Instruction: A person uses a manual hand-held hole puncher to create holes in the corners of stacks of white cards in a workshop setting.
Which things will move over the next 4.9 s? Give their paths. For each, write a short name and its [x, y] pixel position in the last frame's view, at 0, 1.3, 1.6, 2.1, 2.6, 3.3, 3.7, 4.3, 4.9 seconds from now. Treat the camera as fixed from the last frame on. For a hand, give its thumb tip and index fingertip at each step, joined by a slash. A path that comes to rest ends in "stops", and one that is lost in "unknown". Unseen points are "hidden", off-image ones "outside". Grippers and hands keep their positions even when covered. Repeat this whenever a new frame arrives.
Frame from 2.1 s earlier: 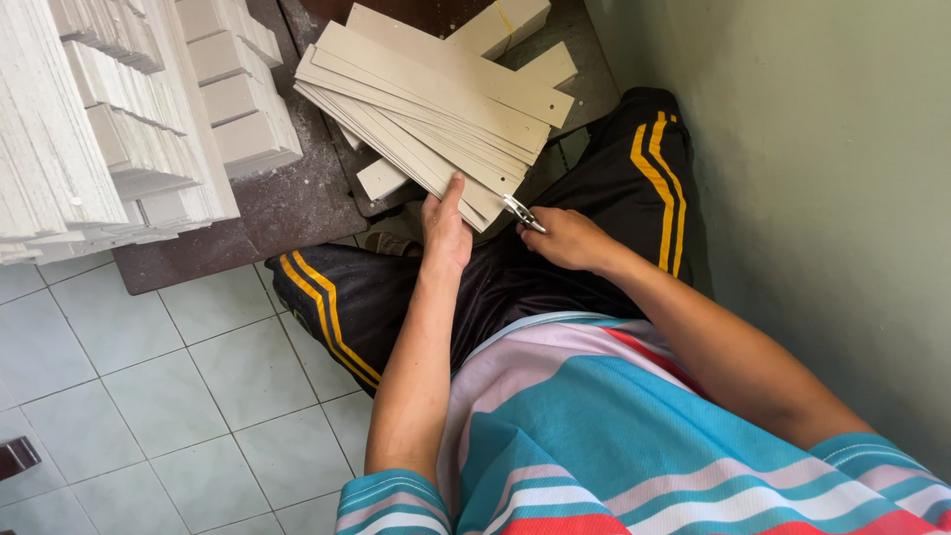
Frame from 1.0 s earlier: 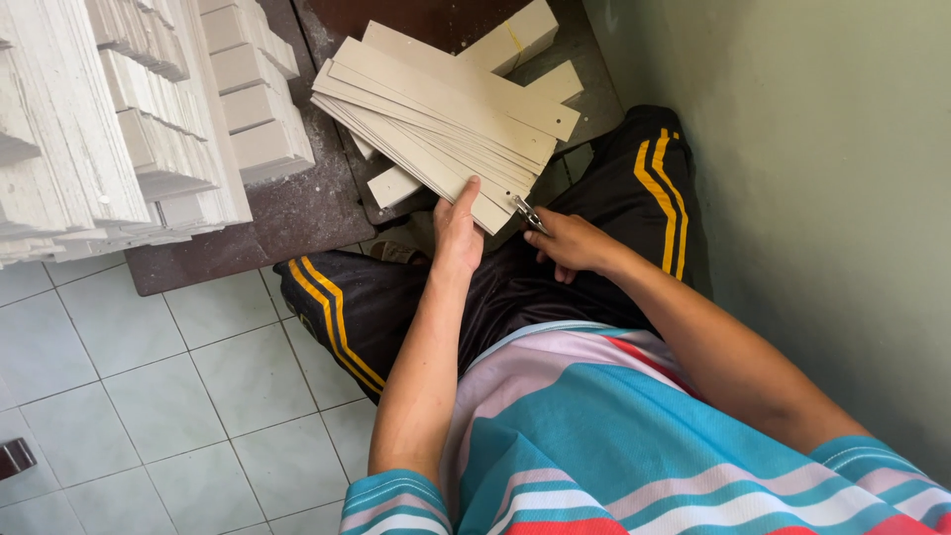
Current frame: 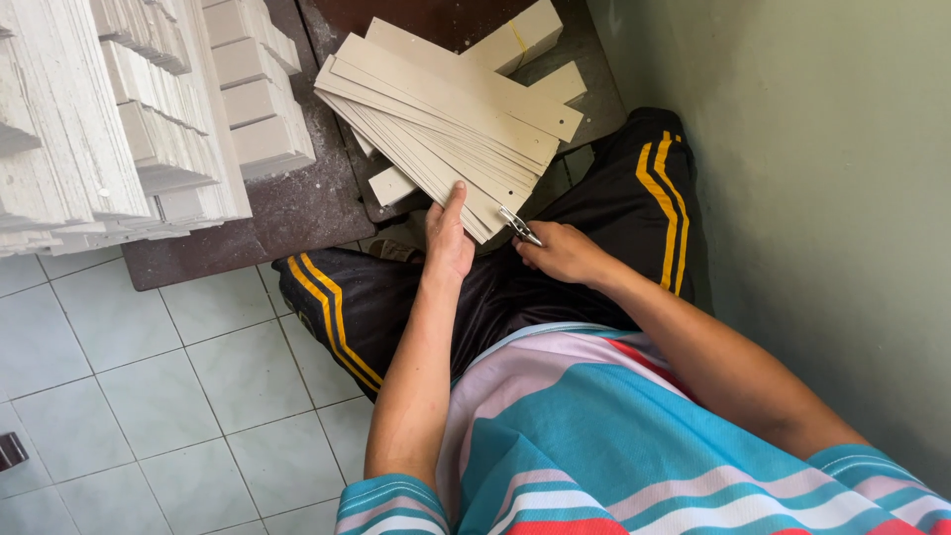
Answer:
right hand: [515, 247]/[522, 255] [529, 240]/[542, 245] [525, 246]/[542, 251] [522, 248]/[530, 256] [507, 249]/[511, 247] [526, 229]/[543, 231] [531, 230]/[540, 240] [514, 242]/[523, 251] [513, 245]/[511, 239]

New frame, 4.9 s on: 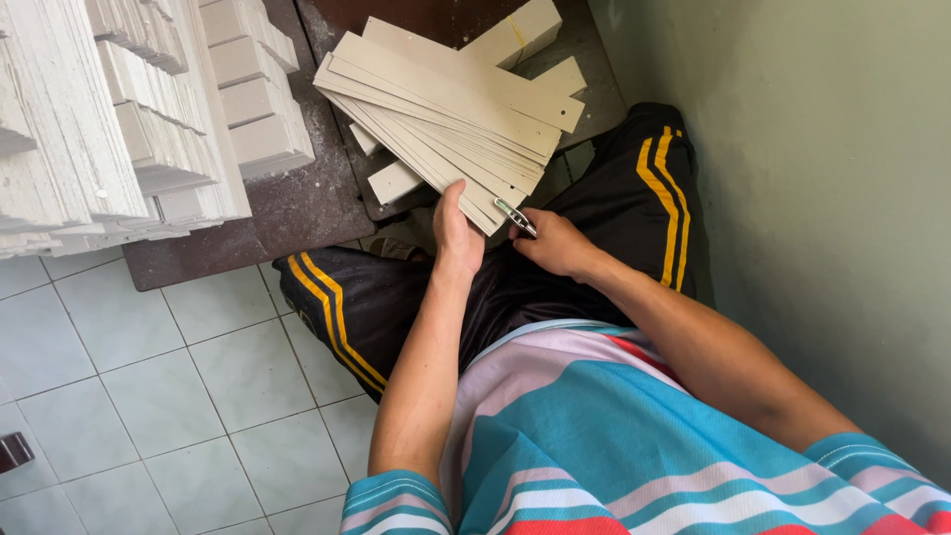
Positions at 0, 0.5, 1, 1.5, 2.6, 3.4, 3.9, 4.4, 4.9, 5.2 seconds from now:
metal hand-held hole puncher: [516, 217] [530, 208] [536, 215] [516, 219] [533, 212] [516, 217] [518, 214] [531, 213] [529, 218] [519, 222]
right hand: [514, 243]/[511, 237] [530, 229]/[530, 226] [536, 232]/[551, 241] [516, 236]/[523, 243] [530, 234]/[531, 233] [514, 236]/[521, 243] [517, 240]/[515, 234] [529, 234]/[529, 234] [531, 235]/[541, 241] [518, 238]/[524, 245]

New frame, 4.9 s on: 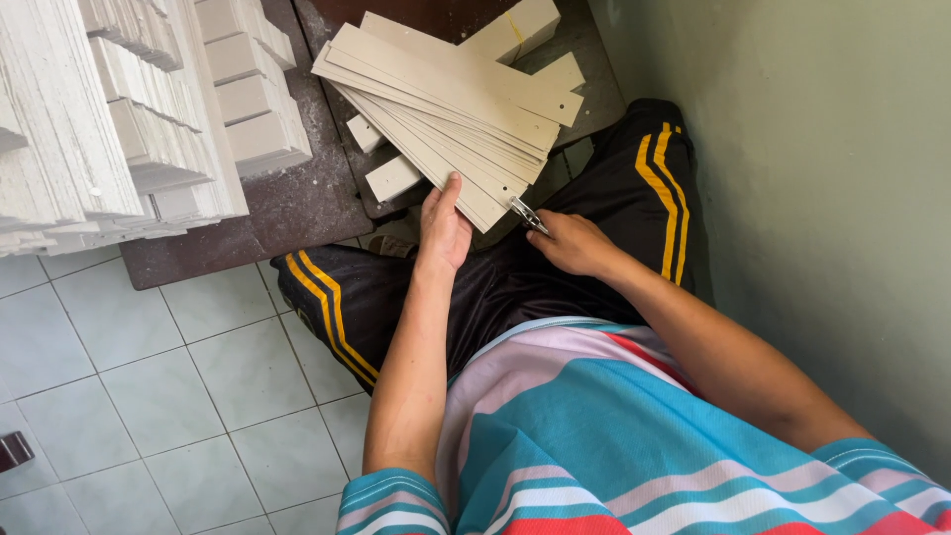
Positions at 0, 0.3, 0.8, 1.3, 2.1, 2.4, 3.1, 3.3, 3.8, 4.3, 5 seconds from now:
right hand: [530, 232]/[540, 238] [516, 235]/[523, 242] [509, 240]/[509, 235] [525, 227]/[531, 230] [521, 239]/[528, 246] [510, 235]/[519, 241] [521, 232]/[520, 225] [529, 222]/[548, 223] [527, 230]/[546, 235] [511, 234]/[527, 237] [515, 230]/[526, 225]

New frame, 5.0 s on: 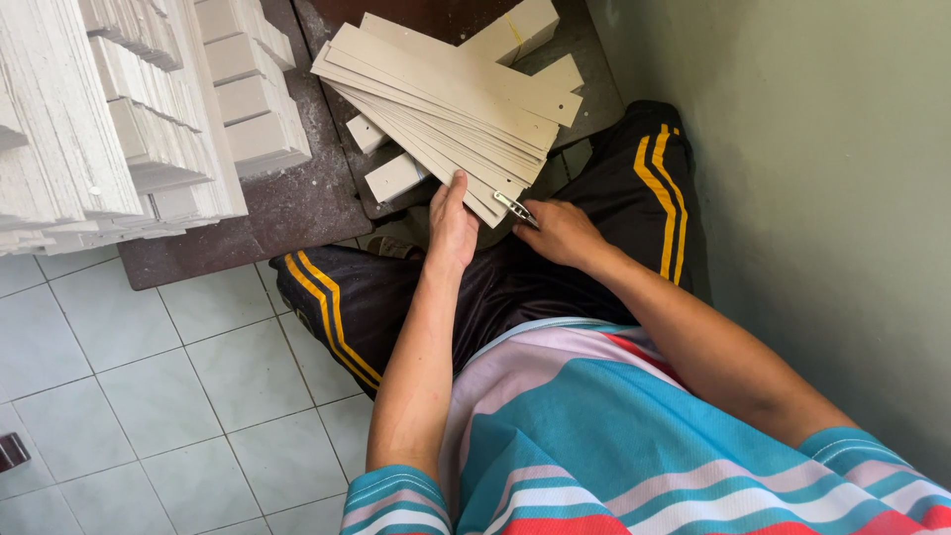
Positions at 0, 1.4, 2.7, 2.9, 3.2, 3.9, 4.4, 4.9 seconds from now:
metal hand-held hole puncher: [517, 210] [508, 216] [524, 224] [513, 224] [505, 220] [505, 219] [514, 212] [558, 141]
left hand: [464, 171]/[469, 168] [452, 171]/[459, 169] [460, 167]/[461, 172] [461, 163]/[463, 168] [461, 163]/[462, 168] [463, 162]/[463, 165] [462, 156]/[465, 162] [460, 158]/[447, 166]
right hand: [515, 231]/[525, 226] [508, 233]/[516, 240] [524, 241]/[541, 245] [514, 241]/[528, 246] [507, 236]/[521, 242] [506, 243]/[504, 237] [516, 228]/[530, 235] [561, 166]/[567, 161]

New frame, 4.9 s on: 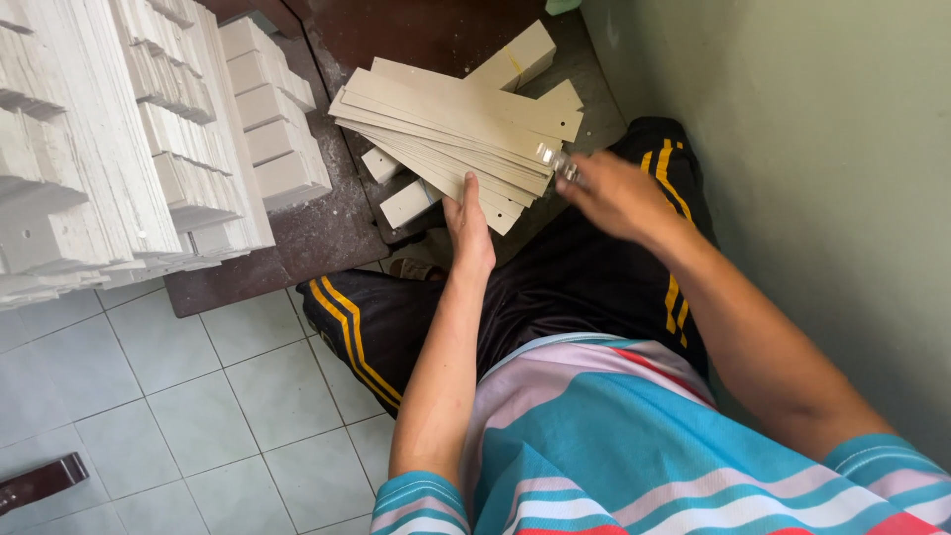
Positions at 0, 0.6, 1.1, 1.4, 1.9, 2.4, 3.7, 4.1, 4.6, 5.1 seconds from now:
stack of long white cards: [453, 134] [438, 126] [441, 130] [442, 148] [425, 130] [432, 108] [331, 40] [353, 46] [351, 35] [352, 37]
metal hand-held hole puncher: [559, 163] [530, 153] [519, 178] [502, 197] [514, 194] [568, 178] [589, 175] stops
left hand: [467, 184]/[457, 192] [482, 169]/[442, 184] [476, 183]/[434, 190] [494, 212]/[469, 191] [432, 213]/[411, 195] [441, 165]/[413, 146] [388, 72]/[338, 66] [401, 71]/[342, 62] [394, 68]/[351, 56] [400, 71]/[371, 66]
right hand: [562, 187]/[569, 182] [522, 175]/[531, 167] [506, 192]/[512, 194] [494, 208]/[488, 206] [505, 207]/[497, 206] [556, 195]/[552, 190] [579, 188]/[584, 183] stops

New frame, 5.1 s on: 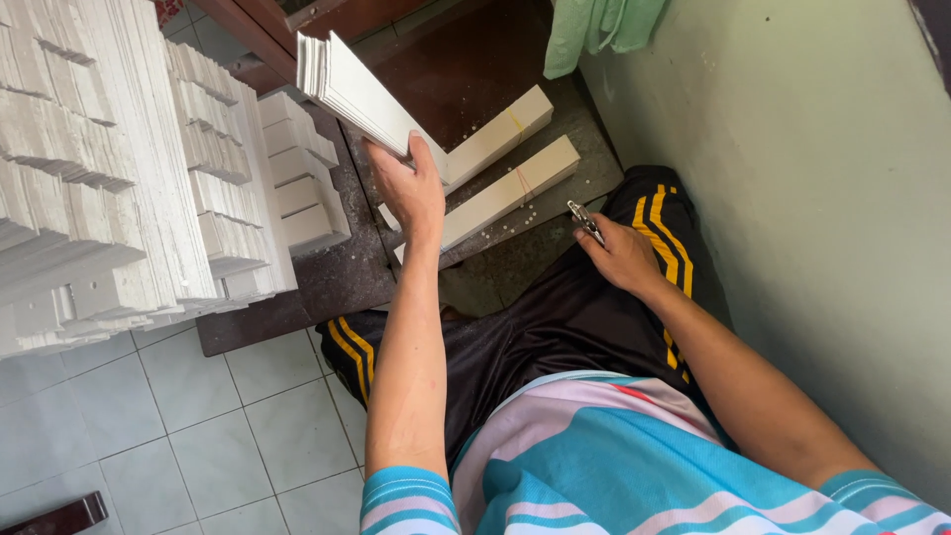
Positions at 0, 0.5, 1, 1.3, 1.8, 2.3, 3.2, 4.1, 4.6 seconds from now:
stack of long white cards: [371, 107] [380, 108] [374, 106] [393, 104] [440, 176] [449, 159] [293, 224] [329, 295] [306, 288]
metal hand-held hole puncher: [585, 221] [559, 193] [357, 137] [432, 71] [597, 196] [604, 207] [524, 218] [369, 77] [328, 39]
left hand: [413, 133]/[387, 130] [420, 139]/[397, 136] [422, 147]/[391, 130] [416, 149]/[391, 131] [448, 200]/[427, 184] [453, 196]/[435, 189] [316, 274]/[315, 236] [360, 375]/[246, 397] [311, 387]/[203, 389]
right hand: [580, 236]/[584, 226] [546, 210]/[554, 205] [368, 157]/[339, 97] [436, 110]/[442, 76] [587, 211]/[592, 194] [593, 219]/[610, 221] [497, 244]/[485, 216] [379, 185]/[378, 163] [323, 143]/[345, 139]

